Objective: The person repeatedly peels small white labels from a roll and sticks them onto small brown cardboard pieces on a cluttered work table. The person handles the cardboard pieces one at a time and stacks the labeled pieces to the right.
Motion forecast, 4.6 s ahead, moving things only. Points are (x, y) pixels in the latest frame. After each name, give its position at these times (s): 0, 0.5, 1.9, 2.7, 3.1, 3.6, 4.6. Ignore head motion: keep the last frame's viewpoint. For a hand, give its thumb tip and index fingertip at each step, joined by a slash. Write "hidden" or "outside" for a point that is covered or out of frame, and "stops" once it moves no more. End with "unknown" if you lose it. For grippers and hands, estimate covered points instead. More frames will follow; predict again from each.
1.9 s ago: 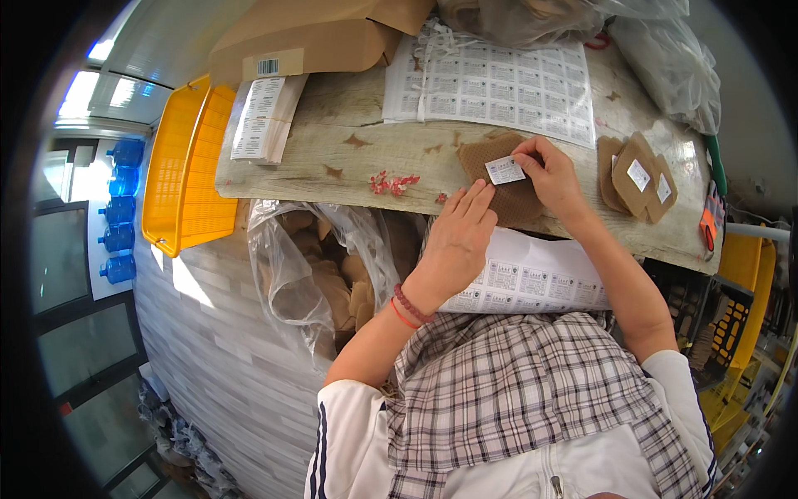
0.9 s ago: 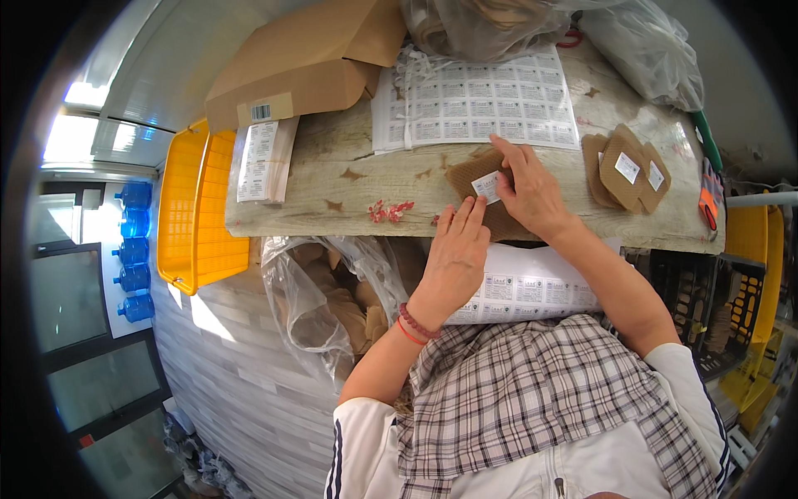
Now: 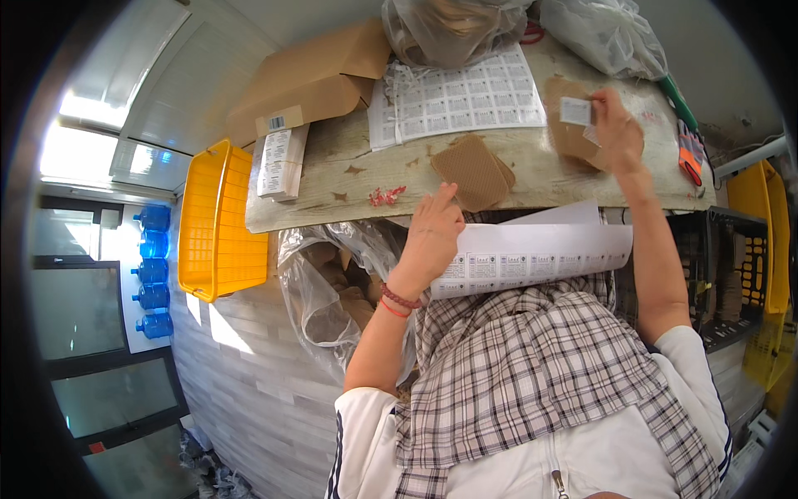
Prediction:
curled white label sheet: (530, 253) (490, 265) (450, 266) stops
brown cardboard piece: (574, 117) (590, 138) stops
small white label: (575, 111) (592, 139) stops
left hand: (457, 226)/(455, 224) (422, 258)/(418, 257) (483, 244)/(482, 229) (489, 248)/(489, 236) (491, 248)/(490, 236) (490, 250)/(491, 241) (489, 245)/(487, 243)
right hand: (589, 105)/(589, 95) (546, 265)/(546, 217) (530, 225)/(524, 211) (543, 232)/(537, 227) (532, 234)/(527, 222) (536, 239)/(527, 232) (536, 232)/(537, 225)

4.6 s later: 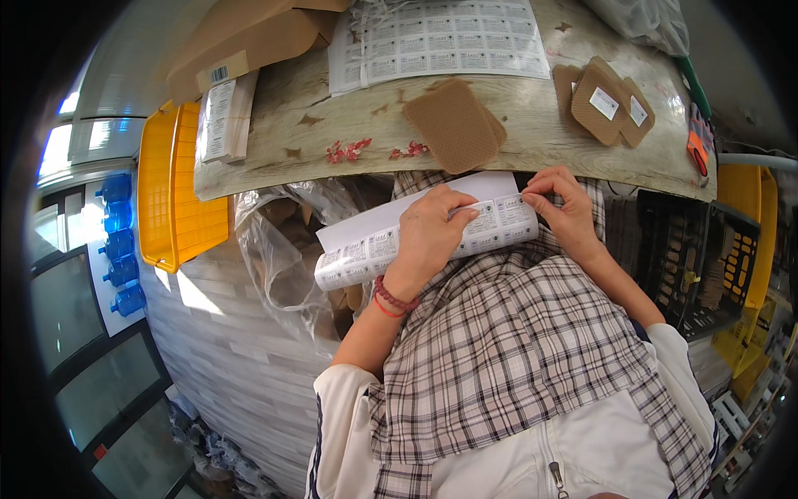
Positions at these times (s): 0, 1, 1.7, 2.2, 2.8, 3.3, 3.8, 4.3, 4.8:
curled white label sheet: (426, 232) (404, 222) (404, 222) (404, 222) (411, 216) (409, 225) stops
brown cardboard piece: (451, 127) (451, 127) (451, 127) (451, 127) (598, 64) (598, 81) stops
small white label: hidden (466, 120) (463, 123) (460, 120) (602, 64) (601, 75) stops
left hand: (472, 211)/(469, 206) (464, 190)/(464, 184) (464, 192)/(464, 185) (466, 188)/(464, 184) (464, 178)/(458, 172) (468, 180)/(464, 172) (470, 183)/(466, 176) (473, 187)/(471, 180) (468, 186)/(464, 183)
right hand: (527, 199)/(529, 191) (473, 101)/(474, 101) (469, 105)/(471, 99) (472, 102)/(470, 91) (618, 58)/(621, 47) (493, 179)/(489, 170) (490, 183)/(489, 171) (496, 185)/(494, 178) (498, 184)/(499, 182)

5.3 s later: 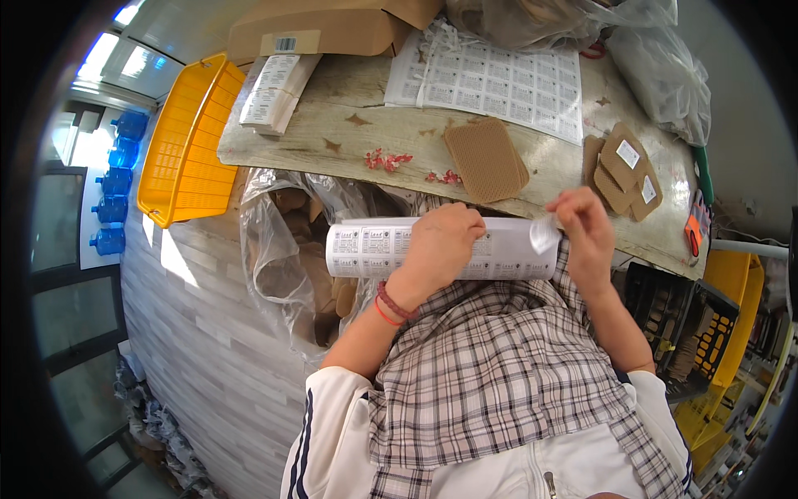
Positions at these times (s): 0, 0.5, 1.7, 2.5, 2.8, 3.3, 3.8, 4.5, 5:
curled white label sheet: (441, 248) (440, 239) (440, 239) (456, 235) (453, 255) (455, 260) (451, 254) (466, 243) (466, 243)
brown cardboard piece: (484, 161) (484, 161) (484, 161) (635, 152) (634, 159) stops
small white label: (544, 233) (490, 155) (486, 159) (639, 146) (638, 156) stops
small white label: hidden hidden hidden hidden hidden hidden (522, 245) (490, 159) (488, 161)
left hand: (478, 231)/(474, 230) (483, 221)/(481, 219) (482, 221)/(482, 217) (497, 207)/(492, 207) (500, 219)/(498, 217) (496, 226)/(495, 227) (462, 226)/(463, 229) (481, 219)/(482, 215) (479, 220)/(480, 214)
right hand: (551, 210)/(553, 209) (498, 139)/(501, 139) (500, 143)/(500, 129) (669, 142)/(674, 127) (524, 224)/(522, 209) (511, 234)/(514, 227) (536, 237)/(540, 231) (496, 142)/(496, 142) (495, 143)/(496, 142)

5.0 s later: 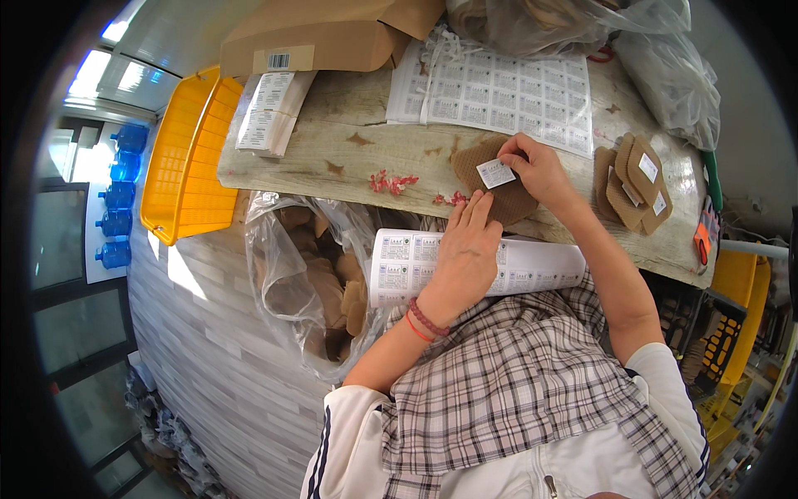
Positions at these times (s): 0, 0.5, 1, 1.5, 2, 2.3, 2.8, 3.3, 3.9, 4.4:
brown cardboard piece: (495, 180) (495, 180) (493, 177) (634, 145) (637, 170) stops
small white label: (495, 173) (490, 173) (493, 167) (639, 138) (639, 168) stops
small white label: hidden hidden hidden hidden hidden (495, 239) (528, 183) (499, 177) stops
right hand: (503, 157)/(503, 155) (502, 162)/(501, 150) (510, 149)/(512, 145) (664, 143)/(667, 135) (517, 252)/(516, 244) (514, 251)/(515, 247) (538, 172)/(535, 171) (508, 161)/(508, 160) (505, 165)/(507, 160) (510, 161)/(511, 148)

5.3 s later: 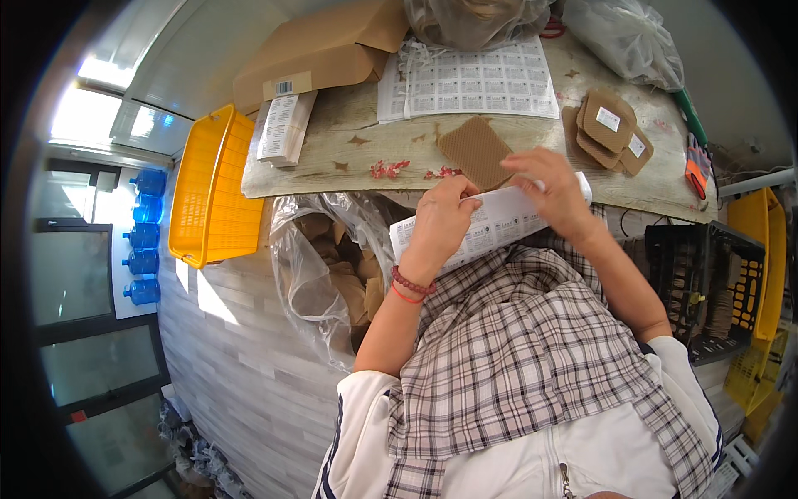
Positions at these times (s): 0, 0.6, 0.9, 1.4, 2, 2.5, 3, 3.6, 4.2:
curled white label sheet: (489, 225) (488, 228) (494, 231) (499, 228) (499, 228) (499, 228) (499, 228) (502, 237) (497, 239)
brown cardboard piece: (478, 152) (478, 152) (478, 152) (478, 152) (478, 152) (478, 152) (493, 134) (603, 119) (603, 119)
small white label: hidden hidden (482, 218) (487, 155) (482, 155) (482, 157) (498, 129) (600, 113) (600, 113)
left hand: (475, 200)/(470, 194) (460, 211)/(459, 198) (451, 215)/(452, 212) (474, 199)/(475, 198) (471, 200)/(473, 200) (471, 203)/(474, 204) (468, 198)/(469, 200) (452, 209)/(452, 200) (441, 215)/(443, 210)
right hand: (516, 182)/(509, 165) (485, 207)/(487, 203) (498, 217)/(500, 211) (487, 137)/(488, 136) (485, 140)/(487, 138) (489, 139)/(484, 126) (515, 113)/(515, 107) (479, 211)/(477, 198) (482, 222)/(477, 216)

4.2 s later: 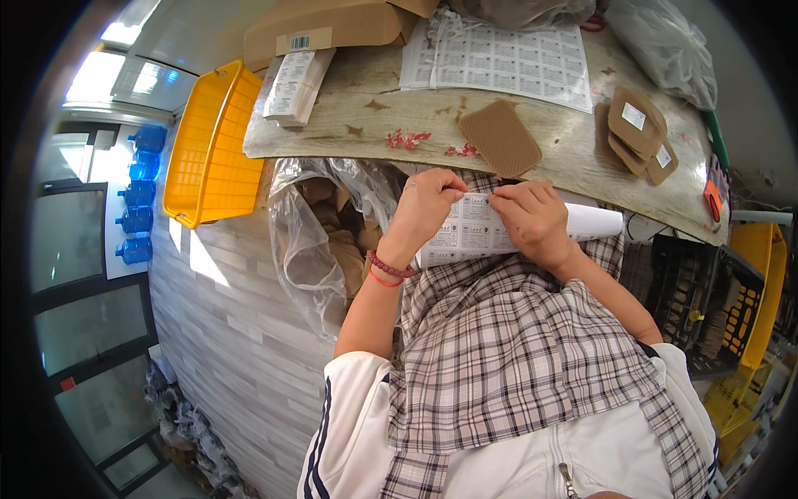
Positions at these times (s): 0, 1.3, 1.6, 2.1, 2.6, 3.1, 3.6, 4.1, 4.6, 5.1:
brown cardboard piece: (500, 138) (500, 138) (500, 138) (500, 138) (501, 140) (510, 136) (630, 114) stops
small white label: hidden (505, 141) (503, 141) (500, 139) (501, 138) (514, 127) (632, 110) stops
small white label: hidden hidden hidden hidden hidden hidden hidden (463, 201) (466, 207) (505, 201)
left hand: (459, 194)/(461, 189) (488, 183)/(489, 180) (487, 183)/(489, 180) (490, 183)/(490, 182) (487, 187)/(489, 185) (481, 182)/(482, 179) (476, 182)/(477, 177) (450, 197)/(456, 189) (450, 200)/(462, 199) (471, 200)/(471, 199)
right hand: (501, 207)/(498, 201) (512, 121)/(514, 121) (510, 123)/(512, 122) (508, 128)/(509, 120) (521, 121)/(516, 107) (532, 109)/(532, 103) (500, 187)/(509, 161) (486, 205)/(483, 197) (480, 220)/(483, 215) (517, 182)/(519, 179)

